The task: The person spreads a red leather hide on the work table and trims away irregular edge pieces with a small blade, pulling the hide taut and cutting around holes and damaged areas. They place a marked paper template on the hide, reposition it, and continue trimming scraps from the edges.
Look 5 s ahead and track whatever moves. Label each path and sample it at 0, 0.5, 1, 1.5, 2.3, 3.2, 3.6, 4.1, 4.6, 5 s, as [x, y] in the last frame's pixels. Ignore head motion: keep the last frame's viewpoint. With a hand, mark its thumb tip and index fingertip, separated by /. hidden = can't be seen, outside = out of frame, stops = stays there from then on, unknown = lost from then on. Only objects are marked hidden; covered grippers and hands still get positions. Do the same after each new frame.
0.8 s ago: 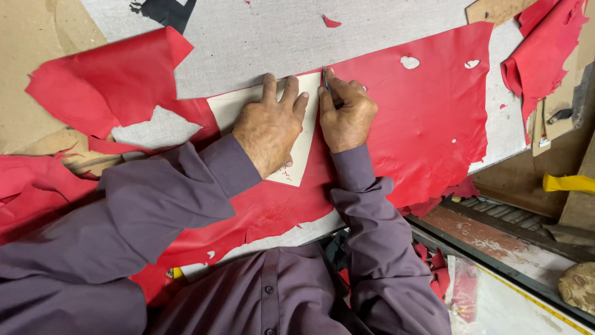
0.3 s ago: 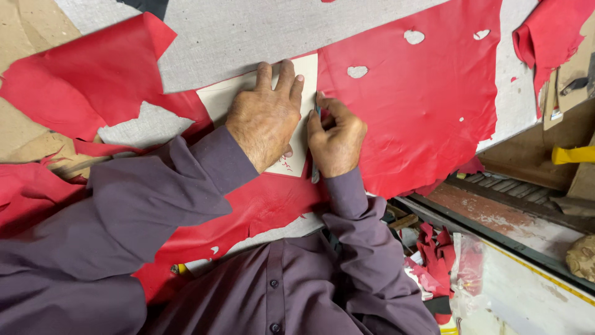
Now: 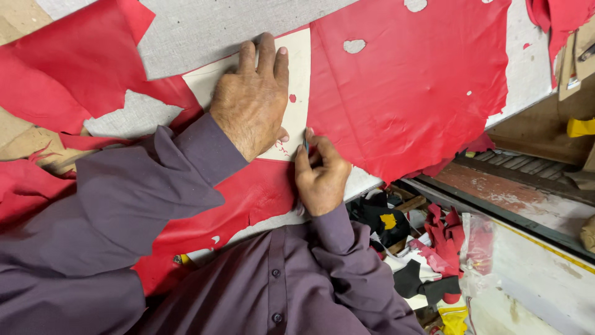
large red leather hide: [390, 98] [390, 98] [390, 98] [390, 98] [390, 98] [376, 118] [355, 72] stops
printed paper template: [265, 98] [265, 107] [268, 46] [350, 116] [458, 40] [406, 52] [398, 65] [390, 83] [397, 74] [440, 61]
small blue-handled blade: [307, 151] [301, 199] [373, 124] [418, 128] [516, 55] [471, 52] [461, 66] [435, 79] [459, 77] [454, 118]
cut red leather panel: hidden hidden outside [338, 156] [199, 120] [203, 127] stops
left hand: [278, 133]/[277, 48] [275, 98]/[257, 45] [266, 68]/[272, 30] [379, 194]/[384, 185] [194, 112]/[153, 133] [401, 181]/[393, 128] [373, 159]/[369, 134] [364, 142]/[358, 92] [370, 128]/[362, 85] [413, 107]/[389, 75]
right hand: [303, 148]/[307, 136] [297, 186]/[298, 174] [359, 131]/[382, 97] [406, 124]/[388, 98] [488, 49]/[486, 39] [442, 53]/[446, 52] [435, 66]/[441, 65] [416, 82]/[429, 79] [437, 76]/[440, 68] [447, 97]/[449, 93]

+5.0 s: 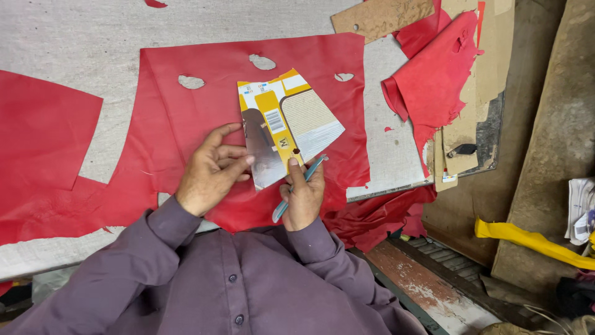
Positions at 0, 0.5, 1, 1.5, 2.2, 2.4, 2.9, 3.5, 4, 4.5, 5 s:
printed paper template: [286, 124] [300, 119] [305, 113] [306, 113] [305, 111] [306, 111] [310, 103] [300, 112] [301, 111] [307, 108] [310, 109]
small blue-handled blade: [302, 182] [369, 139] [359, 139] [382, 50] [362, 117] [363, 128] [397, 84] [286, 68] [291, 71] [310, 65] [324, 56]
brown cardboard rectangle: [383, 15] [383, 15] [383, 15] [386, 8] outside stops
bunch of red leather scraps: [420, 30] [420, 30] [420, 30] outside outside stops
left hand: [249, 160]/[238, 125] [265, 150]/[258, 116] [286, 179]/[276, 139] [288, 176]/[276, 139] [289, 174]/[277, 138] [290, 173]/[276, 137] [298, 155]/[284, 120] [305, 140]/[287, 98] stops
right hand: [295, 160]/[301, 157] [349, 139]/[366, 113] [346, 135]/[350, 119] [375, 64]/[375, 34] [351, 129]/[348, 100] [351, 133]/[349, 112] [373, 97]/[380, 73] [292, 67]/[280, 59] [295, 70]/[290, 66] [322, 63]/[308, 62] [342, 52]/[327, 50]

